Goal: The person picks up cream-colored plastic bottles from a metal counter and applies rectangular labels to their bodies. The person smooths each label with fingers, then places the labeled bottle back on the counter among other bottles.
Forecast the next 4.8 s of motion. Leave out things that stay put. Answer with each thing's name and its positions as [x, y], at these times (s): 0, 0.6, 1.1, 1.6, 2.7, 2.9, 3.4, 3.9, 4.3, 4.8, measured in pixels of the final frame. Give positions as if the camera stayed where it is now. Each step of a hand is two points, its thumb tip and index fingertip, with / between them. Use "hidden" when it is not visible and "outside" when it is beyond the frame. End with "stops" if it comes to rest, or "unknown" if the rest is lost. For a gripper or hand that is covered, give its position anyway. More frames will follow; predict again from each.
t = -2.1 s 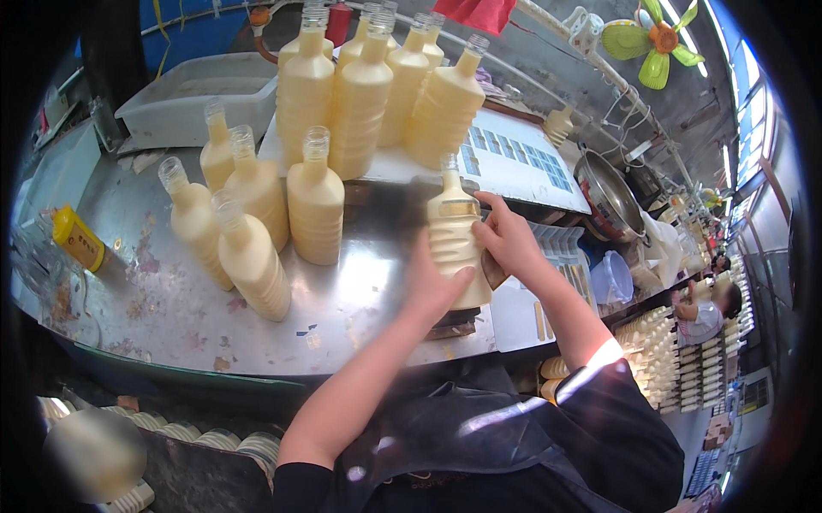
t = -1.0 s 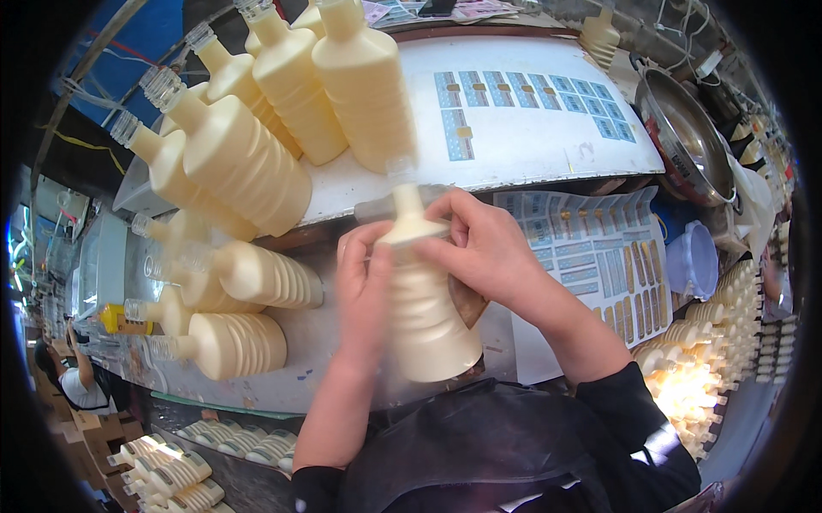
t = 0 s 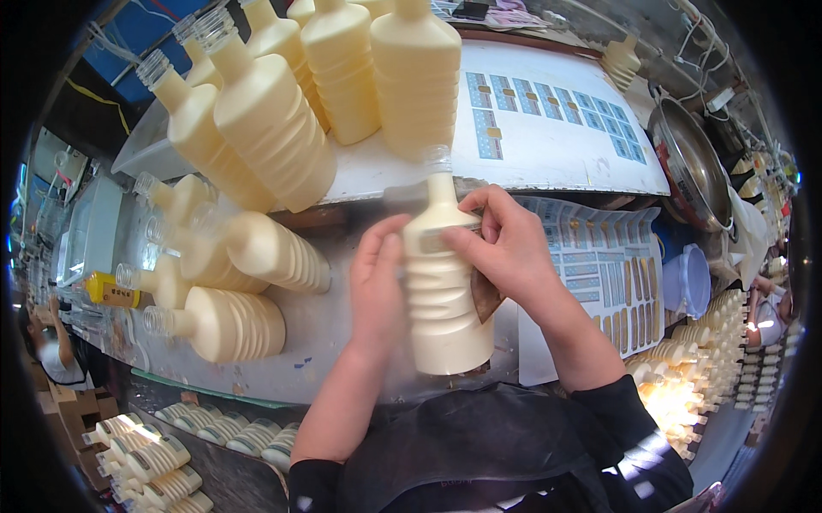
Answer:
brown flat scraper card: [485, 295] [483, 294] [484, 294] [494, 277] [442, 247] [434, 243] [492, 199] [523, 280] [499, 290] [502, 275]
left hand: [390, 235]/[405, 220] [411, 236]/[409, 218] [411, 240]/[406, 219] [412, 240]/[404, 218] [397, 232]/[413, 216] [391, 232]/[409, 216] [390, 233]/[401, 219] [416, 236]/[396, 211] [437, 240]/[420, 209] [434, 238]/[415, 206]
right hand: [448, 235]/[468, 214] [449, 234]/[468, 212] [448, 234]/[467, 213] [476, 207]/[476, 201] [469, 285]/[462, 276] [455, 289]/[446, 274] [501, 198]/[502, 174] [510, 223]/[493, 214] [462, 231]/[463, 221] [474, 211]/[462, 212]

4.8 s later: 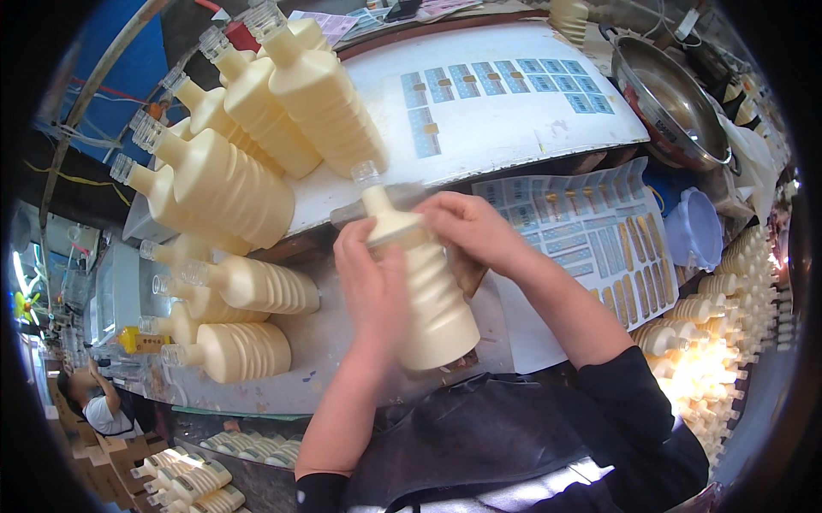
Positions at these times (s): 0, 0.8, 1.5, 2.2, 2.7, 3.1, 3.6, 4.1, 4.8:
cream ribbed plastic bottle: [419, 285] [421, 284] [417, 284] [420, 281] [410, 283] [409, 279] [417, 265] [419, 295] [419, 288]
brown flat scraper card: [469, 269] [460, 281] [464, 218] [433, 195] hidden hidden hidden [339, 234] [383, 200]
left hand: [387, 248]/[367, 222] [397, 242]/[365, 220] [368, 244]/[367, 224] [356, 252]/[385, 238] [369, 257]/[380, 234] [357, 265]/[369, 239] [336, 278]/[360, 251] [377, 262]/[375, 243] [381, 236]/[378, 225]
right hand: [424, 213]/[418, 215] [421, 227]/[412, 218] [456, 183]/[437, 191] [437, 193]/[440, 162] [424, 282]/[404, 275] [385, 307]/[364, 286] [363, 308]/[347, 294] [372, 254]/[362, 238] [387, 197]/[392, 168]

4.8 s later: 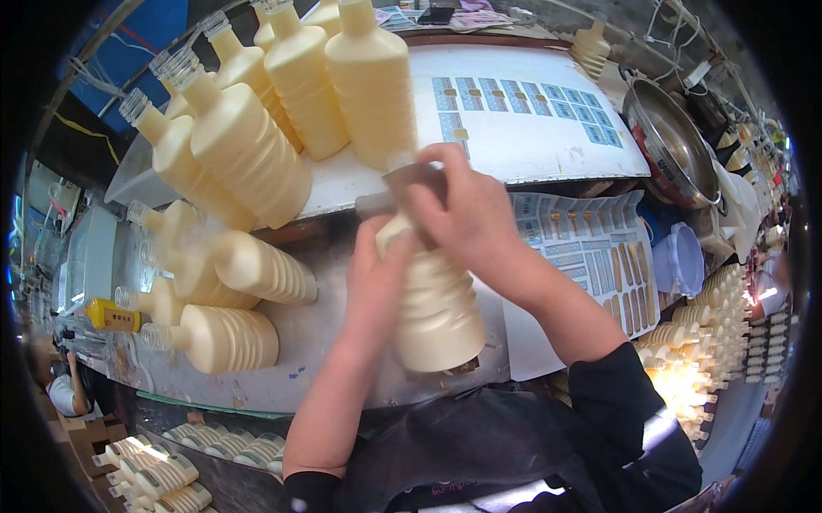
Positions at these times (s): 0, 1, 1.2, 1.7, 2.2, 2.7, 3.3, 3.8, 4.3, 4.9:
brown flat scraper card: [414, 192] [457, 180] [457, 194] [415, 195] [405, 195] [447, 196] [457, 194] [418, 202] [435, 198] [454, 195]
left hand: [401, 230]/[394, 219] [370, 245]/[366, 225] [424, 298]/[371, 236] [456, 300]/[379, 244] [459, 299]/[380, 248] [402, 235]/[390, 227] [371, 237]/[391, 229] [430, 283]/[398, 240] [461, 308]/[397, 237] [440, 308]/[368, 236]
right hand: [419, 190]/[427, 162] [465, 175]/[471, 151] [462, 188]/[473, 164] [418, 192]/[424, 166] [408, 191]/[410, 167] [455, 184]/[460, 163] [464, 185]/[471, 163] [422, 194]/[426, 171] [439, 188]/[445, 162] [463, 187]/[469, 164]

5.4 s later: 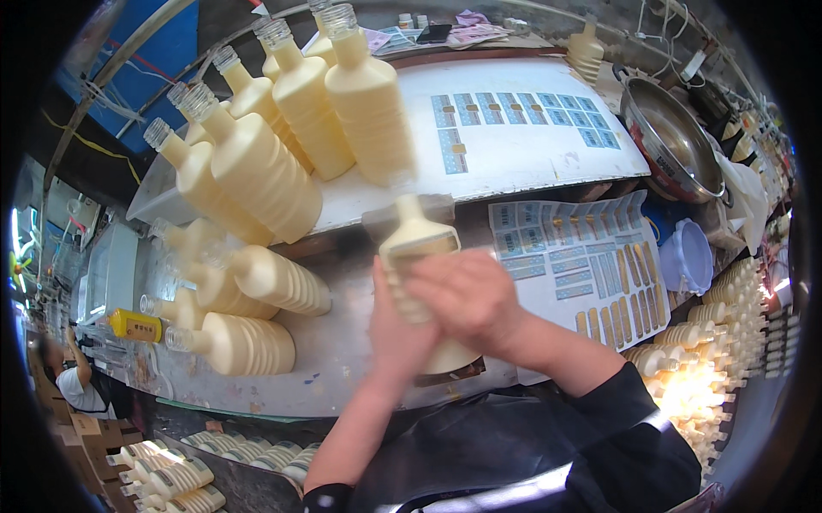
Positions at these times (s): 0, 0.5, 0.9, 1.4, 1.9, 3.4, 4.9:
brown flat scraper card: [408, 265] [449, 244] [473, 231] [460, 262] hidden [601, 188] hidden
left hand: [449, 306]/[378, 255] [444, 311]/[385, 262] [454, 313]/[376, 250] [448, 312]/[372, 257] [444, 299]/[385, 252] [433, 340]/[379, 292] [451, 346]/[391, 296]
right hand: [432, 292]/[422, 277] [407, 269]/[397, 246] [481, 227]/[483, 207] [466, 275]/[459, 262] [383, 307]/[375, 296] [595, 178]/[596, 168] [468, 194]/[471, 184]

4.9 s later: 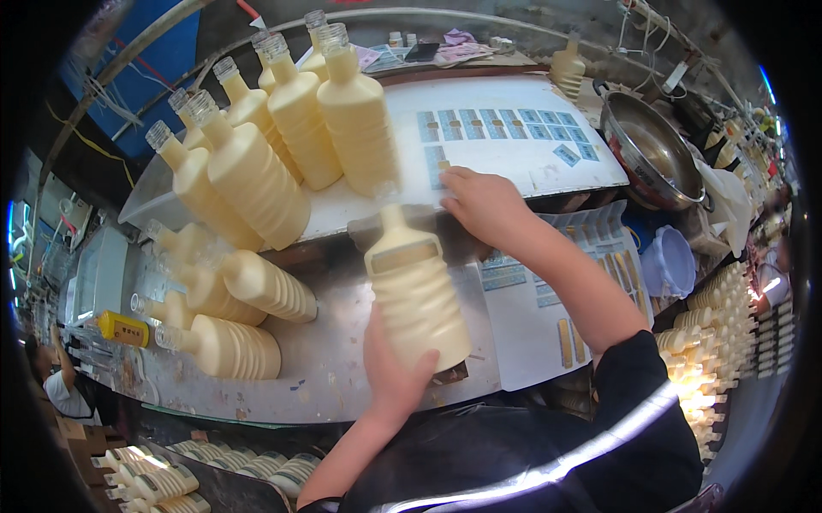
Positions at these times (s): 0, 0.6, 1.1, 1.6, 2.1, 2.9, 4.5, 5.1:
brown flat scraper card: hidden hidden [505, 238] [574, 209] [574, 236] [571, 291] [489, 374] [485, 376]
blue rectangular label with gold emblem: [437, 165] [461, 174] [467, 183] [509, 188] [497, 211] [470, 257] [426, 341] [427, 341]
left hand: [434, 352]/[376, 302] [443, 356]/[393, 312] [429, 363]/[373, 312] [428, 369]/[374, 317] [420, 363]/[365, 324] [422, 368]/[372, 322] [397, 341]/[380, 318] [403, 342]/[380, 318]
right hand: [451, 206]/[454, 197] [475, 216]/[472, 190] [481, 195]/[477, 189] [540, 178]/[534, 174] [668, 161]/[668, 161] [515, 252]/[504, 245] [451, 332]/[445, 307] [449, 332]/[445, 307]

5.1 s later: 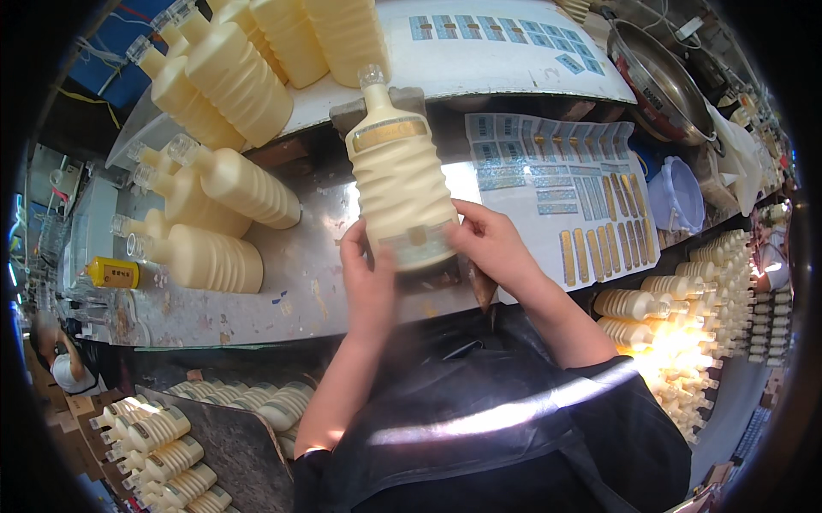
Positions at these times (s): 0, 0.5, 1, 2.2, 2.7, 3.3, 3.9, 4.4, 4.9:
brown flat scraper card: [482, 285] [484, 288] [475, 279] [478, 287] [478, 285] [484, 283] [501, 273] [502, 262] [505, 280]
blue rectangular label with gold emblem: [417, 241] [417, 241] [418, 241] [418, 244] [419, 244] [420, 243] [427, 239] [439, 235] [417, 246]
left hand: [391, 241]/[368, 218] [402, 244]/[368, 218] [394, 236]/[361, 217] [387, 242]/[365, 215] [388, 242]/[365, 215] [381, 243]/[368, 213] [415, 269]/[376, 224] [425, 265]/[379, 222] [404, 272]/[371, 227]
right hand: [442, 231]/[438, 207] [439, 240]/[439, 209] [441, 222]/[433, 211] [440, 236]/[436, 208] [440, 235]/[436, 209] [449, 227]/[439, 206] [476, 211]/[457, 207] [477, 206]/[456, 208] [474, 228]/[450, 212]

